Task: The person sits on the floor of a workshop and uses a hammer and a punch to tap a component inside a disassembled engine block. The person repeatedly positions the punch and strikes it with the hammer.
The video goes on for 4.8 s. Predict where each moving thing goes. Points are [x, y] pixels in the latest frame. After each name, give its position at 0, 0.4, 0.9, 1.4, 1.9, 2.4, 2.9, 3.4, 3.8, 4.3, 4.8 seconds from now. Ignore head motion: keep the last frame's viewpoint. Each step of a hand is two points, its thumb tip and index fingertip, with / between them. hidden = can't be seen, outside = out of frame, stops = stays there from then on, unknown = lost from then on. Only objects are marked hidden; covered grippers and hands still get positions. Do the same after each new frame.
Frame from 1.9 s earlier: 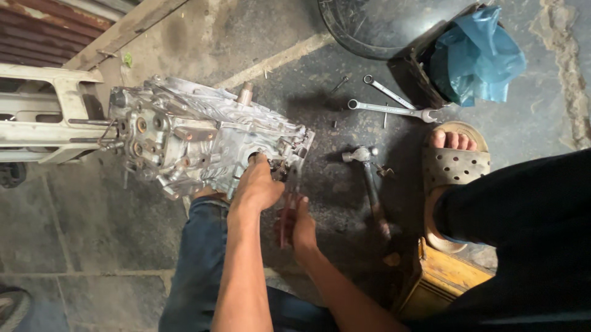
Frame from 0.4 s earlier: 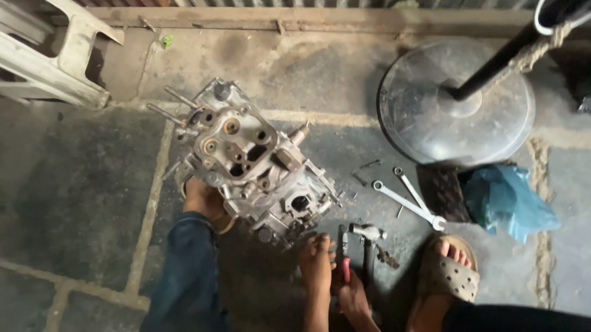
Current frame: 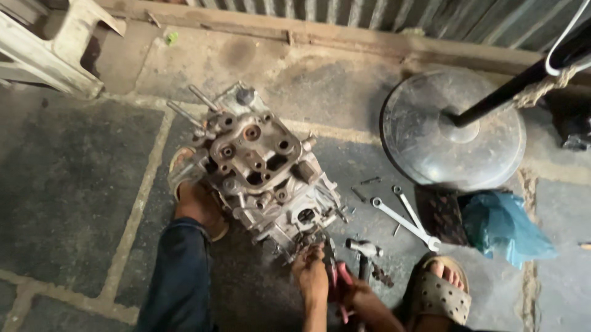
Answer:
red-handled pliers: [338, 273] [337, 269] [346, 268] [349, 268] [352, 257] [361, 272] [343, 274] [346, 275] [363, 281] [375, 295] [375, 295]
left hand: [318, 249]/[317, 243] [312, 250]/[311, 244] [317, 251]/[311, 238] [311, 252]/[306, 239] [315, 250]/[304, 235] [311, 251]/[304, 241] [333, 259]/[301, 221] [326, 250]/[293, 207] [313, 255]/[299, 208] [308, 255]/[297, 217] [309, 250]/[303, 211]
right hand: [342, 293]/[333, 279] [348, 299]/[329, 276] [361, 294]/[332, 275] [362, 292]/[333, 278] [355, 279]/[335, 255] [358, 298]/[341, 287] [333, 286]/[326, 273] [328, 274]/[322, 274] [342, 290]/[336, 272] [321, 251]/[328, 239] [302, 240]/[307, 239]

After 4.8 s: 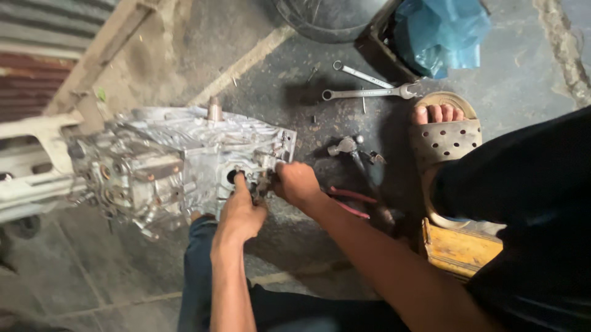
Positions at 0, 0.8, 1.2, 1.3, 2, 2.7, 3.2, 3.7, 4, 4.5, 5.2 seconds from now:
red-handled pliers: [340, 198] [340, 190] [330, 197] [328, 198] [308, 206] [295, 201] [296, 197] [299, 191] [299, 196] [285, 208] [286, 210]
left hand: [261, 202]/[240, 174] [272, 198]/[242, 178] [271, 199]/[237, 175] [277, 209]/[239, 187] [300, 184]/[309, 183] [296, 184]/[301, 185] [295, 183]/[300, 185] [296, 181]/[300, 181] [299, 180]/[306, 183] [299, 176]/[305, 178] [302, 180]/[306, 185]
right hand: [277, 185]/[284, 180] [337, 187]/[340, 172] [340, 208]/[348, 191] [333, 198]/[347, 189] [337, 200]/[332, 197] [335, 194]/[309, 181] [337, 196]/[311, 181] [341, 194]/[334, 198] [342, 193]/[338, 198] [337, 201]/[330, 201] [335, 203]/[326, 205]

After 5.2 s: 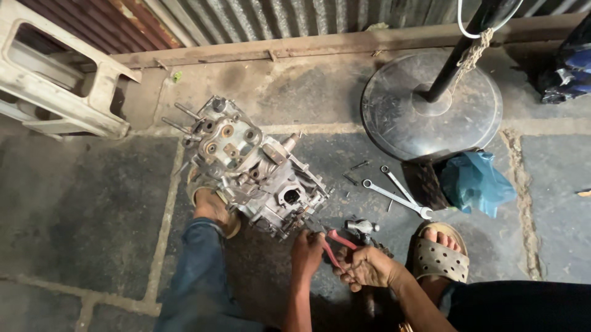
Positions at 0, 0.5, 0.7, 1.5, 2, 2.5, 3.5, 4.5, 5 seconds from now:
red-handled pliers: [331, 243] [331, 243] [331, 243] [337, 253] [314, 255] [309, 258] [305, 245] [319, 240] [346, 254]
left hand: [321, 234]/[319, 241] [322, 235]/[319, 239] [322, 234]/[318, 238] [328, 232]/[290, 200] [305, 236]/[290, 196] [306, 237]/[292, 195] [305, 237]/[290, 194] [321, 236]/[304, 200] [314, 231]/[288, 197]
right hand: [351, 264]/[341, 263] [351, 265]/[341, 264] [352, 266]/[341, 266] [349, 277]/[341, 269] [305, 278]/[312, 245] [294, 285]/[305, 258] [293, 265]/[297, 248] [312, 267]/[318, 248] [342, 265]/[341, 265]

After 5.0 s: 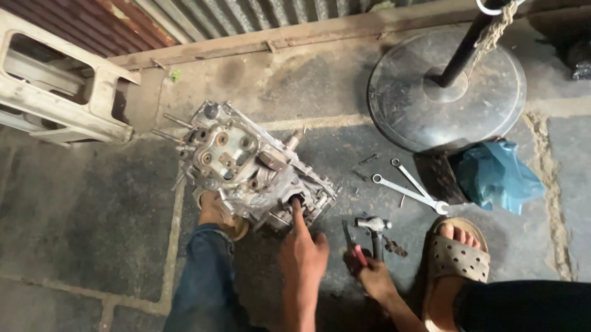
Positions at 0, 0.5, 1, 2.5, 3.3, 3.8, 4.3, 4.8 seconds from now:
red-handled pliers: [357, 251] [323, 248] [306, 246] [351, 247] [345, 246] [333, 250] [309, 246] [312, 247]
left hand: [321, 235]/[291, 200] [312, 237]/[291, 196] [307, 237]/[291, 195] [327, 234]/[316, 222] [335, 222]/[294, 193] [324, 228]/[295, 196] [316, 236]/[293, 196] [314, 238]/[292, 197]
right hand: [355, 263]/[354, 263] [314, 269]/[308, 259] [301, 269]/[297, 264] [358, 263]/[350, 262] [350, 265]/[338, 253] [334, 278]/[322, 259] [305, 271]/[299, 266] [309, 271]/[302, 268]

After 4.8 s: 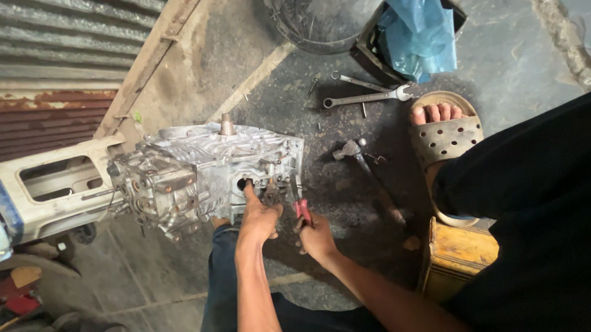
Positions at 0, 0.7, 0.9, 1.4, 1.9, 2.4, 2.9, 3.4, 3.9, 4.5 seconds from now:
red-handled pliers: [301, 205] [313, 186] [312, 193] [310, 191] [314, 189] [314, 191] [313, 189] [314, 185] stops
right hand: [307, 226]/[299, 227] [333, 204]/[318, 201] [334, 210]/[318, 205] [335, 205]/[319, 207] [338, 202]/[320, 205] [335, 207]/[316, 205] [337, 202]/[315, 202] [338, 199]/[317, 199] [338, 196]/[322, 196] [334, 196]/[323, 198]

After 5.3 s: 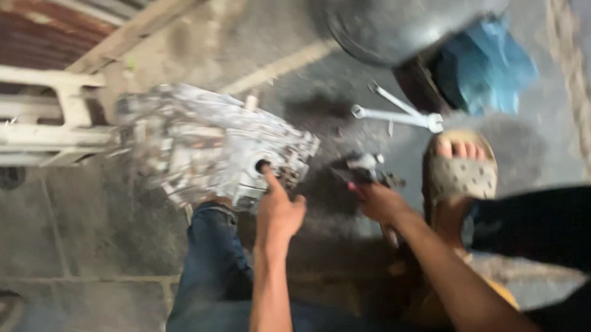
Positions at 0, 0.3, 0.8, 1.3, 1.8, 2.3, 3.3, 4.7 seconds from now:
red-handled pliers: [352, 186] [358, 187] [360, 184] [356, 190] [343, 196] [329, 185] [326, 192] [336, 196]
left hand: [300, 198]/[259, 167] [326, 217]/[306, 199] [345, 227]/[338, 217] [289, 191]/[258, 165] [289, 202]/[263, 166] [291, 201]/[263, 165] [317, 194]/[318, 190] [330, 202]/[332, 196]
right hand: [363, 207]/[354, 189] [363, 200]/[365, 192] [371, 204]/[375, 197] [353, 202]/[362, 197] [361, 218]/[345, 196] [350, 214]/[333, 185] [342, 209]/[329, 182] [346, 216]/[346, 191]

